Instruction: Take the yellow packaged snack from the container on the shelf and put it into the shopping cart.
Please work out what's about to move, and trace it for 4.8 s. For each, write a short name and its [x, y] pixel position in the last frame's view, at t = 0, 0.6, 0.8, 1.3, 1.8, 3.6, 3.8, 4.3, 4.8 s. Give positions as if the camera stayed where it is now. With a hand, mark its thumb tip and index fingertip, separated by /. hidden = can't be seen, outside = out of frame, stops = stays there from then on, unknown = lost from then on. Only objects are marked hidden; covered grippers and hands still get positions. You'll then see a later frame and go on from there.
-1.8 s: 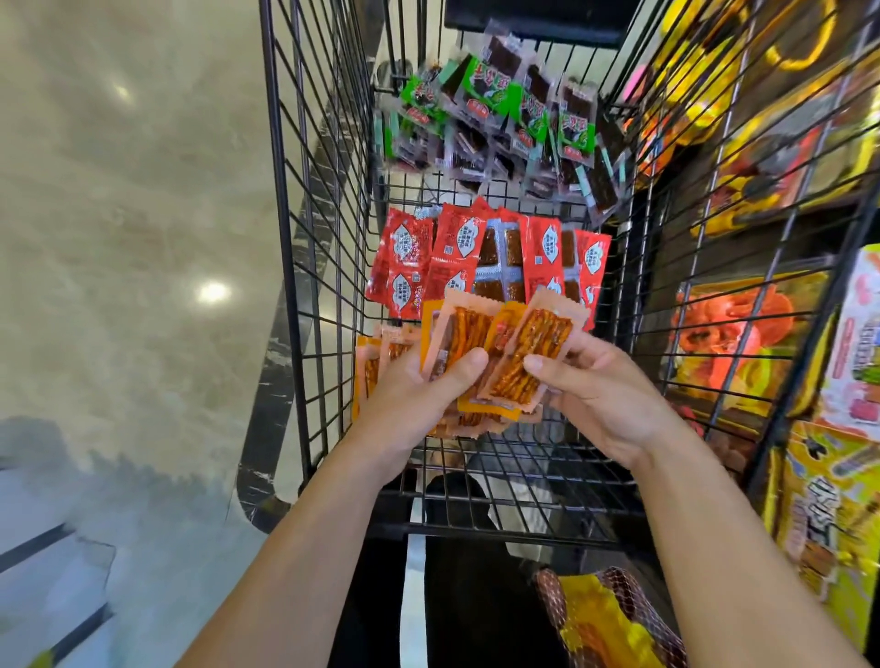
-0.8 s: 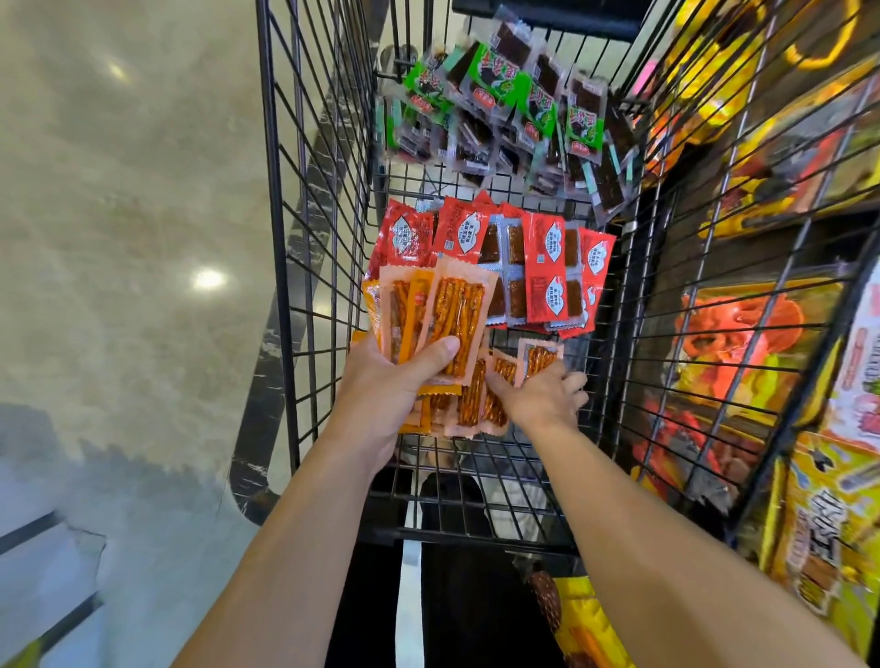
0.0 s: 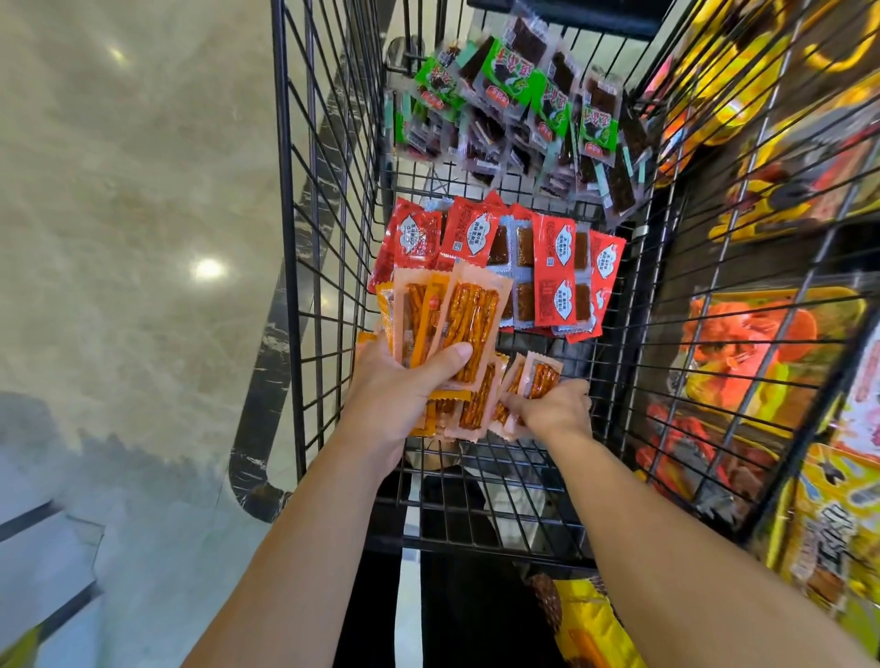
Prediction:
bunch of yellow snack packets: [447, 325] [450, 327] [456, 321] hidden hidden outside outside hidden hidden
pair of yellow snack packets: [529, 388] [544, 383] [560, 383] hidden hidden outside outside hidden hidden
right hand: [503, 396]/[558, 390] [526, 396]/[535, 383] [538, 392]/[549, 371] unknown

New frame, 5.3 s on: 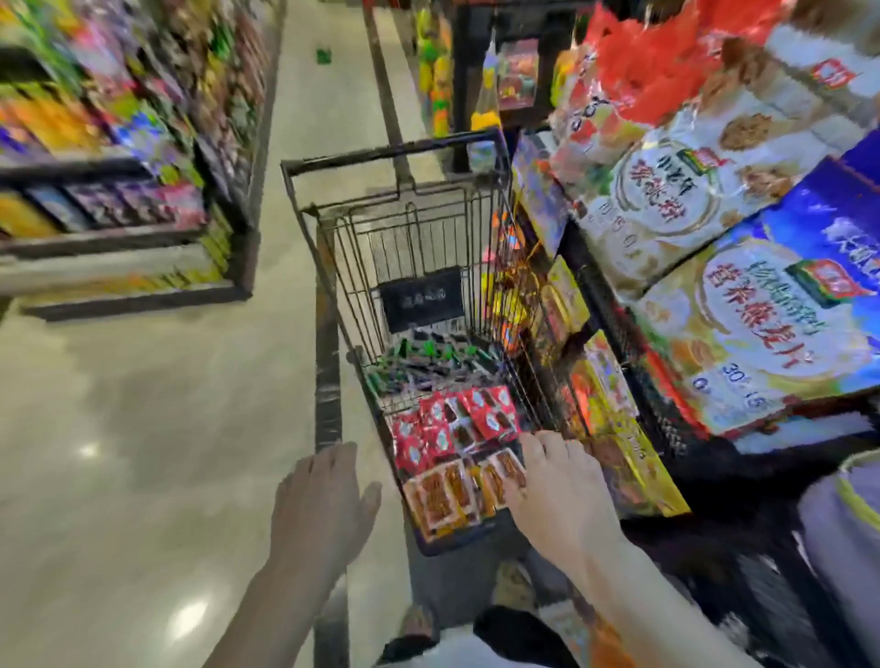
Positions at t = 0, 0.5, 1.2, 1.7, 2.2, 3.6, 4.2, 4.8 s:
bunch of yellow snack packets: [443, 497] [443, 497] [435, 501] [443, 484] [453, 469] [429, 498] [451, 488] [439, 486]
small stack of yellow snack packets: [506, 472] [506, 472] [506, 472] [506, 472] [506, 472] [506, 472] [506, 472] [500, 490]
left hand: [379, 472]/[351, 434] [414, 458]/[372, 449] [390, 467]/[386, 467] [395, 458]/[388, 459] [456, 441]/[443, 443] [430, 471]/[425, 471] [458, 458]/[450, 461] [444, 461]/[436, 460]
right hand: [504, 468]/[521, 430] [465, 472]/[476, 454] [435, 492]/[439, 480] [449, 474]/[447, 463] [465, 460]/[460, 451] [475, 473]/[472, 468] [460, 480]/[456, 469] [493, 487]/[502, 483]

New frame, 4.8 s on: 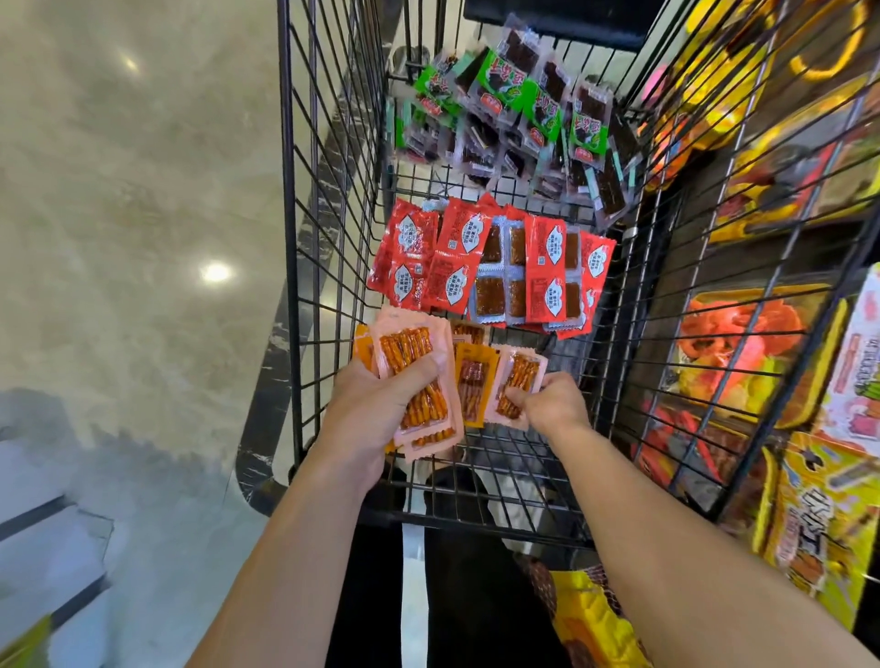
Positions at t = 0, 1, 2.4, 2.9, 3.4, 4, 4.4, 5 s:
bunch of yellow snack packets: [415, 379] [419, 378] hidden hidden outside hidden hidden hidden
small stack of yellow snack packets: [516, 386] [666, 410] hidden hidden outside hidden hidden hidden
left hand: [442, 352]/[429, 341] [494, 349]/[464, 317] unknown
right hand: [508, 388]/[524, 389] [642, 416]/[629, 382] unknown

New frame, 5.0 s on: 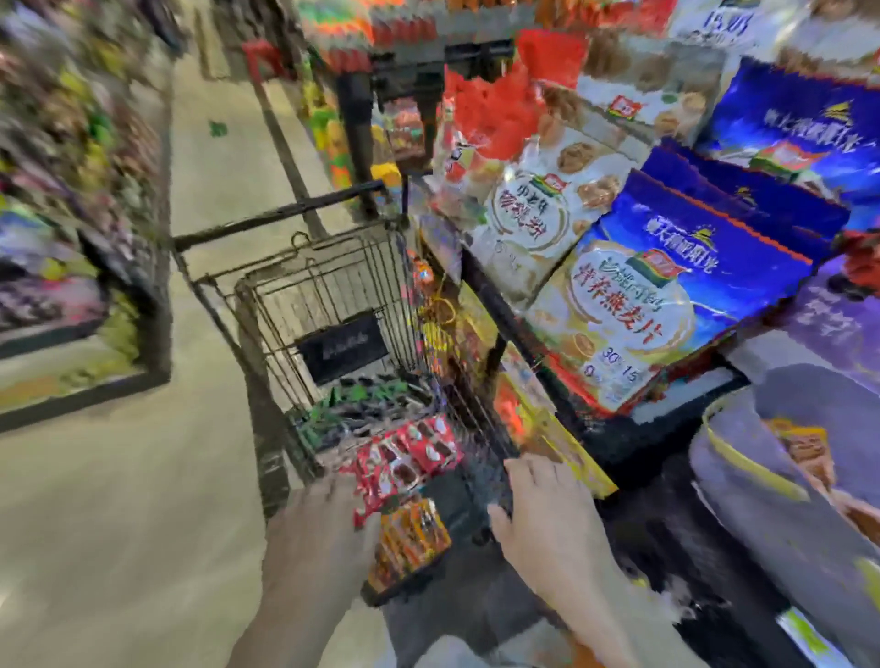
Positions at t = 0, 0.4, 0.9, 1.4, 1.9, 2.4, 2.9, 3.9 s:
bunch of yellow snack packets: [421, 530] [421, 530] [421, 530] [420, 534] [418, 537] [417, 537] [415, 496] [379, 521]
left hand: [387, 498]/[358, 464] [344, 517]/[317, 508] [336, 518]/[319, 522] [334, 523]/[324, 529] [332, 521]/[323, 527] [333, 521]/[325, 524] [379, 490]/[351, 492] [383, 517]/[364, 513]
right hand: [486, 499]/[504, 462] [411, 514]/[426, 490] [420, 521]/[413, 511] [420, 531]/[415, 515] [413, 537]/[413, 525] [408, 538]/[408, 529] [412, 487]/[407, 486] [422, 506]/[436, 498]

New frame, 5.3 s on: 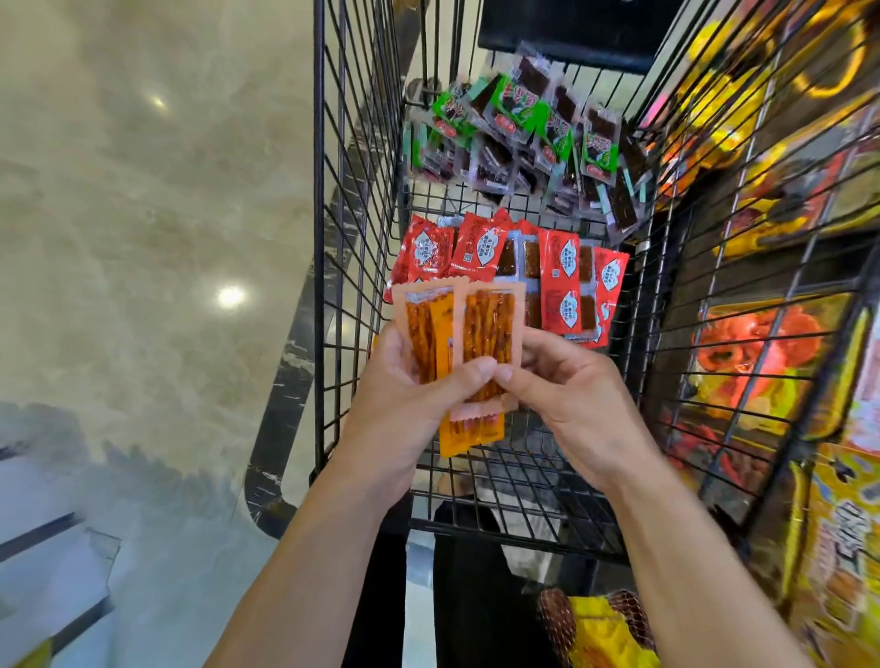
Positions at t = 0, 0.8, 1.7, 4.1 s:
bunch of yellow snack packets: [458, 351] [420, 352] [420, 357] hidden
pair of yellow snack packets: hidden [492, 388] [518, 399] hidden
left hand: [491, 365]/[455, 320] [437, 349]/[403, 312] [429, 355]/[401, 324] unknown
right hand: [497, 369]/[490, 335] [478, 381]/[498, 348] [527, 365]/[533, 364] unknown

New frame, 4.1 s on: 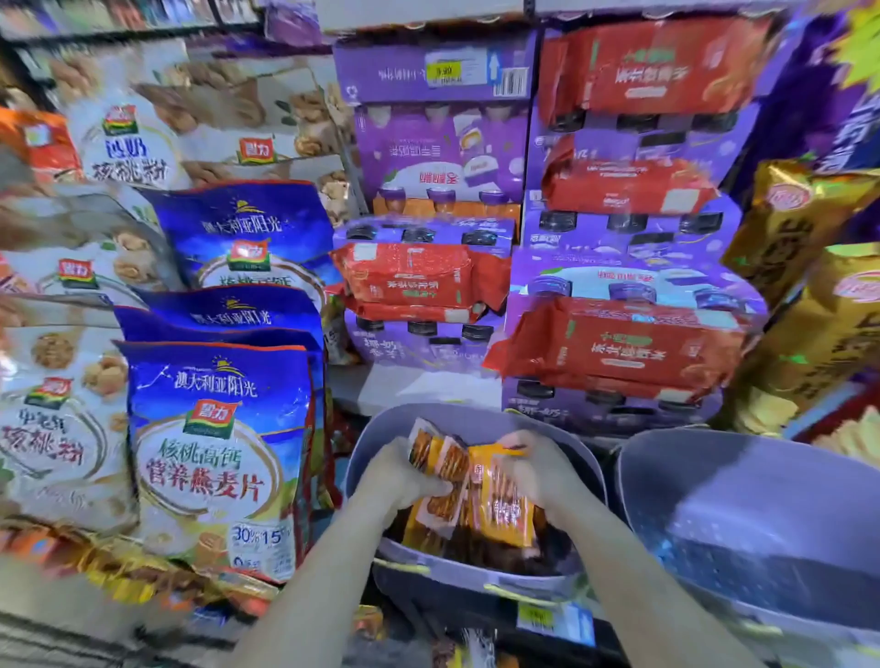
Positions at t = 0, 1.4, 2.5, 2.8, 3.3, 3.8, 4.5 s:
bunch of yellow snack packets: [436, 482] [403, 527] hidden hidden hidden hidden hidden
pair of yellow snack packets: [499, 496] [483, 551] hidden hidden hidden hidden hidden
left hand: [445, 494]/[436, 473] outside outside outside outside outside outside
right hand: [507, 464]/[512, 472] outside/[317, 591] outside outside outside outside outside

